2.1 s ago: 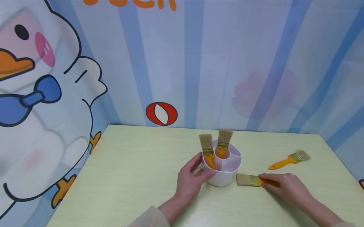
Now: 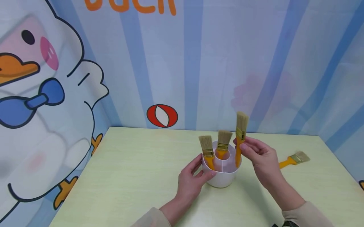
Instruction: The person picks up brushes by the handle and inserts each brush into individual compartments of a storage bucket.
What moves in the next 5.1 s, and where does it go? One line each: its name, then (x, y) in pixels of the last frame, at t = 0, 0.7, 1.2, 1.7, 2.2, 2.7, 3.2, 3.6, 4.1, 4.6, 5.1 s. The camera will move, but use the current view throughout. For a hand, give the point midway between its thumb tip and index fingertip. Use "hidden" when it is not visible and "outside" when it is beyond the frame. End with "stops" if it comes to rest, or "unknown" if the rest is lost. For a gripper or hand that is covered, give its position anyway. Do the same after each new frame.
paintbrush with orange handle: (240, 139) (236, 151) (234, 152) (229, 157) (225, 161) (226, 165) stops
paintbrush with orange handle: (291, 161) (291, 161) (291, 161) (291, 161) (291, 161) (291, 161) (291, 161) (291, 161) (289, 162) (288, 162) (274, 163)
right hand: (235, 140) (233, 150) (231, 151) (228, 156) (225, 161) (231, 160) (251, 150) (265, 149) (273, 155) (272, 158) (261, 161)

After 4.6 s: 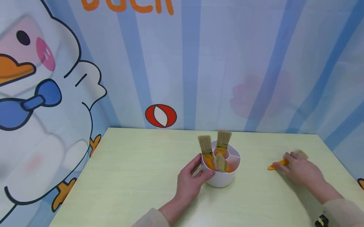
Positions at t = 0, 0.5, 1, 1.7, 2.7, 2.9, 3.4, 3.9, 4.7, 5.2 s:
paintbrush with orange handle: (287, 161) (273, 163) (263, 167) (260, 170) (262, 171) (263, 173) (263, 173) (260, 171) (256, 168) (258, 167)
right hand: (271, 157) (260, 161) (251, 166) (250, 168) (255, 172) (256, 166) (257, 169) (253, 167) (250, 165) (252, 163)

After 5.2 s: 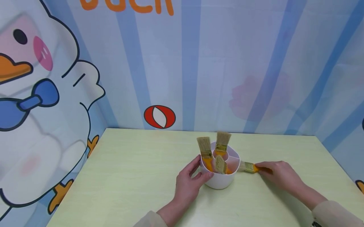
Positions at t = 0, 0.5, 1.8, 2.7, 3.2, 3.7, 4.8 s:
paintbrush with orange handle: (257, 168) (258, 151) (238, 142) (227, 129) (224, 136) (222, 138) (221, 140)
right hand: (251, 165) (252, 150) (234, 140) (223, 129) (222, 137) (221, 140) (221, 142)

